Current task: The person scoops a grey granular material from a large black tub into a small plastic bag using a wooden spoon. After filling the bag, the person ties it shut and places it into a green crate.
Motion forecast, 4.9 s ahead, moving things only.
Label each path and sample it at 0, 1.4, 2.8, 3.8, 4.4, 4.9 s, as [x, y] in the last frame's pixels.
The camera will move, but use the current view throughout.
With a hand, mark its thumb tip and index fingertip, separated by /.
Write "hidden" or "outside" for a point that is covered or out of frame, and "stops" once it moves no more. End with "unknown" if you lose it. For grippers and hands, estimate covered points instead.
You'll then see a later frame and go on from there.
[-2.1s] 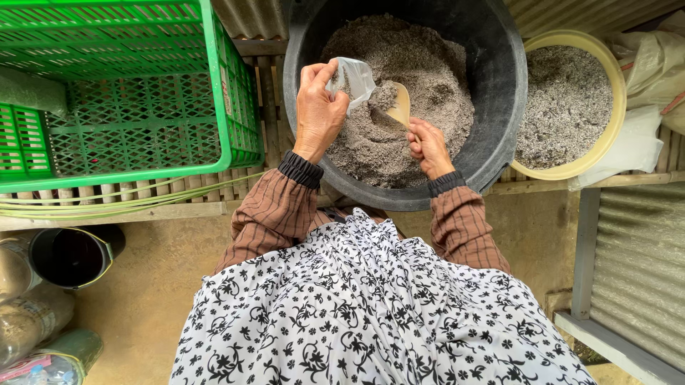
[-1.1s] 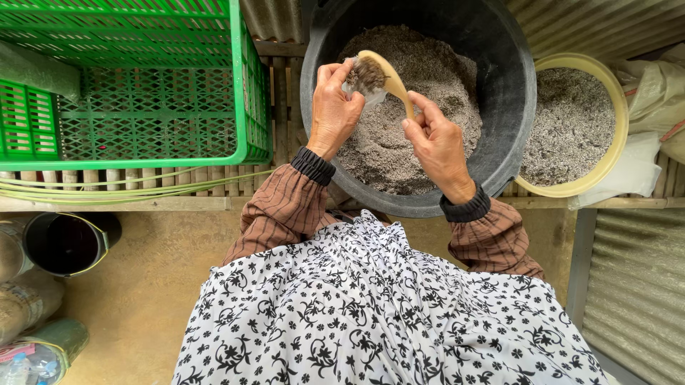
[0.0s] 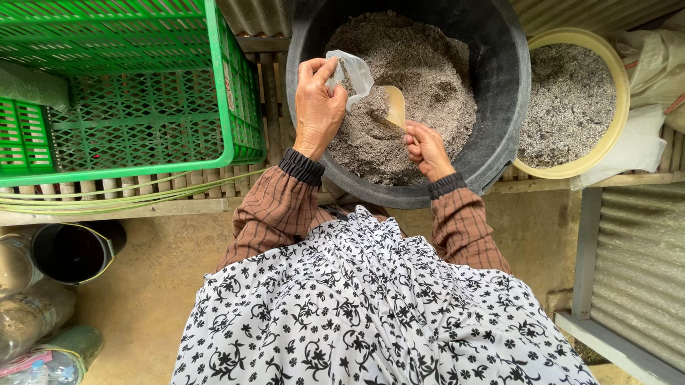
small translucent plastic bag: [352, 77] [356, 82] [348, 78] [334, 77] [354, 81] [348, 75]
light wooden spoon: [395, 113] [397, 109] [398, 61] [388, 107] [416, 76] [393, 57]
left hand: [338, 85]/[336, 60] [343, 91]/[339, 61] [332, 87]/[327, 55] [320, 87]/[316, 59] [341, 93]/[337, 61] [332, 91]/[334, 58]
right hand: [411, 129]/[405, 121] [400, 128]/[403, 118] [409, 110]/[417, 82] [395, 125]/[395, 115] [439, 103]/[430, 88] [407, 110]/[413, 83]

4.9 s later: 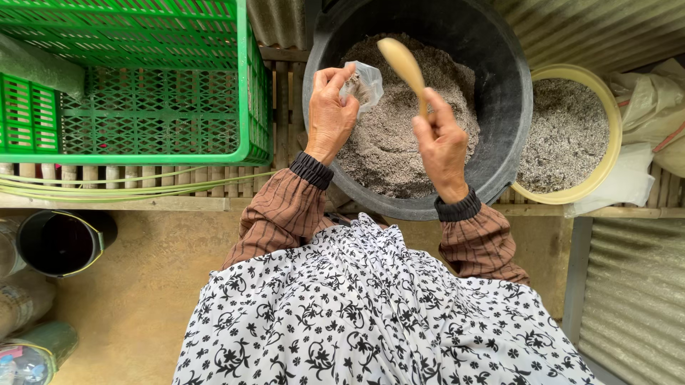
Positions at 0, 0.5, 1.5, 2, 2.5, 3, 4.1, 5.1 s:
light wooden spoon: [409, 71] [406, 129] [391, 87] [408, 115] [413, 115] [404, 93] [417, 119] [398, 57]
right hand: [418, 123]/[426, 97] [412, 147]/[411, 138] [403, 127]/[408, 101] [409, 134]/[412, 123] [427, 135]/[422, 126] [419, 124]/[418, 104] [433, 141]/[426, 131] [395, 102]/[410, 80]

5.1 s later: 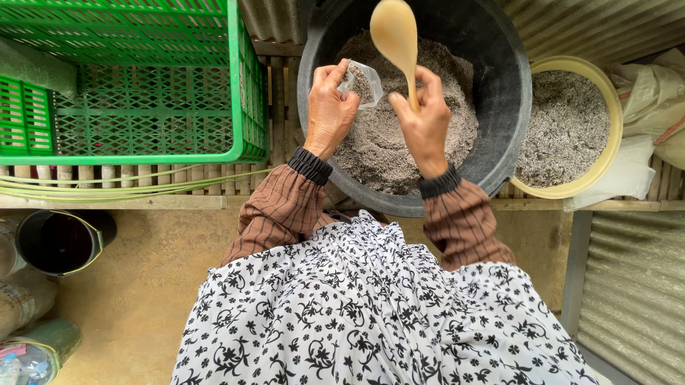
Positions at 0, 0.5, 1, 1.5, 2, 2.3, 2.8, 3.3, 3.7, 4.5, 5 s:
small translucent plastic bag: [363, 83] [353, 83] [359, 85] [367, 86] [375, 84] [376, 89] [371, 85] [370, 83] [372, 84] [367, 86] [359, 90]
light wooden spoon: [401, 50] [369, 25] [401, 65] [395, 109] [440, 80] [411, 73] [411, 98] [398, 124] [438, 93] [403, 63] [403, 96]
left hand: [349, 94]/[344, 60] [337, 83]/[319, 23] [339, 88]/[348, 76] [349, 89]/[351, 60] [360, 87]/[362, 58] [362, 86]/[363, 58] [357, 87]/[357, 59] [355, 87]/[354, 58] [358, 89]/[357, 59] [354, 91]/[351, 61] [345, 97]/[343, 66]
right hand: [398, 97]/[414, 74] [376, 70]/[389, 39] [412, 86]/[412, 78] [406, 125]/[401, 120] [462, 107]/[453, 94] [420, 109]/[422, 86] [417, 121]/[419, 107] [412, 142]/[406, 134] [458, 122]/[450, 107] [413, 113]/[422, 85] [407, 111]/[407, 103]

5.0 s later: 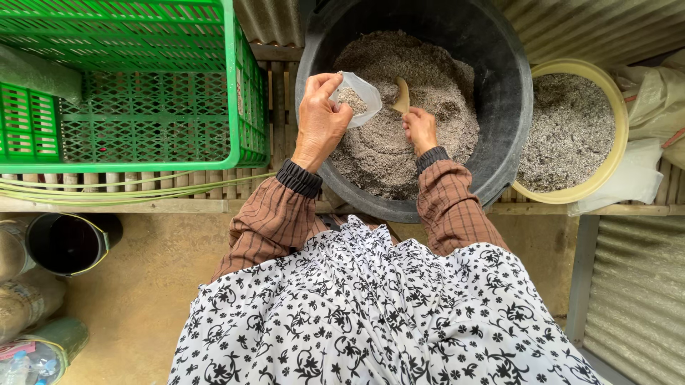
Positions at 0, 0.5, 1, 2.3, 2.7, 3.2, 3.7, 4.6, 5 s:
small translucent plastic bag: [358, 98] [371, 98] [380, 102] [377, 93] [377, 95] [377, 94] [376, 92] [377, 99] [376, 93]
light wooden spoon: [402, 101] [430, 100] [414, 90] [422, 116] [431, 88] [408, 84] [402, 134] [413, 89] [398, 89]
left hand: [344, 105]/[342, 75] [358, 104]/[357, 73] [370, 103]/[368, 72] [361, 102]/[362, 76] [364, 104]/[365, 74] stops
right hand: [407, 116]/[407, 107] [446, 123]/[440, 112] [435, 119]/[429, 101] [438, 138]/[432, 128] [455, 116]/[445, 101] [427, 128]/[433, 102] [409, 154]/[408, 146] [433, 117]/[425, 101] [412, 132]/[418, 106]

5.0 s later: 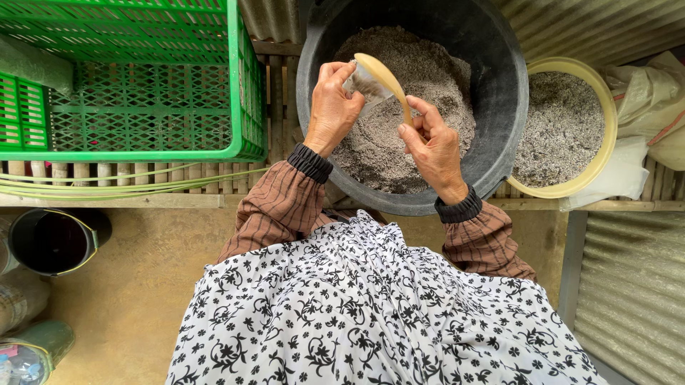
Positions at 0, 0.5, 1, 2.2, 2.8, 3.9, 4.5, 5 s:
small translucent plastic bag: [367, 86] [368, 86] [366, 85] [357, 88] [357, 91] [366, 101] [359, 90] [367, 88]
light wooden spoon: [390, 81] [394, 116] [411, 114] [377, 39] [384, 101] [389, 86] [384, 123] [429, 99]
left hand: [357, 94]/[355, 62] [356, 94]/[354, 62] [354, 93]/[354, 60] [341, 96]/[345, 63] [340, 91]/[340, 66] [352, 96]/[351, 66] [344, 95]/[345, 63] [352, 96]/[353, 63]
right hand: [403, 125]/[409, 99] [400, 137]/[400, 129] [427, 133]/[421, 123] [375, 86]/[392, 53] [392, 114]/[393, 107] [405, 126]/[410, 102] [392, 138]/[389, 131] [450, 123]/[442, 113]

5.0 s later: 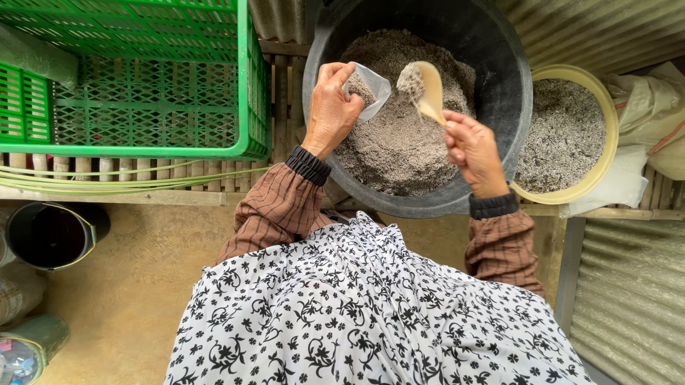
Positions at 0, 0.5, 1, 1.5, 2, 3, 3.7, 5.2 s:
small translucent plastic bag: [367, 90] [370, 99] [365, 92] [366, 89] [369, 88] [364, 88] [354, 96] [382, 77]
light wooden spoon: [429, 101] [399, 84] [404, 123] [401, 134] [439, 88] [397, 125] hidden [357, 133]
left hand: [353, 97]/[354, 65] [356, 98]/[354, 65] [351, 97]/[351, 65] [351, 95]/[351, 62] [355, 96]/[356, 63] [351, 97]/[349, 66] [345, 104]/[337, 71] [357, 123]/[346, 90]
right hand: [450, 125]/[442, 115] [410, 125]/[415, 99] [414, 139]/[416, 132] [410, 154]/[406, 148] [460, 116]/[448, 104] [402, 144]/[405, 136] [363, 121]/[363, 116] [399, 82]/[406, 93]

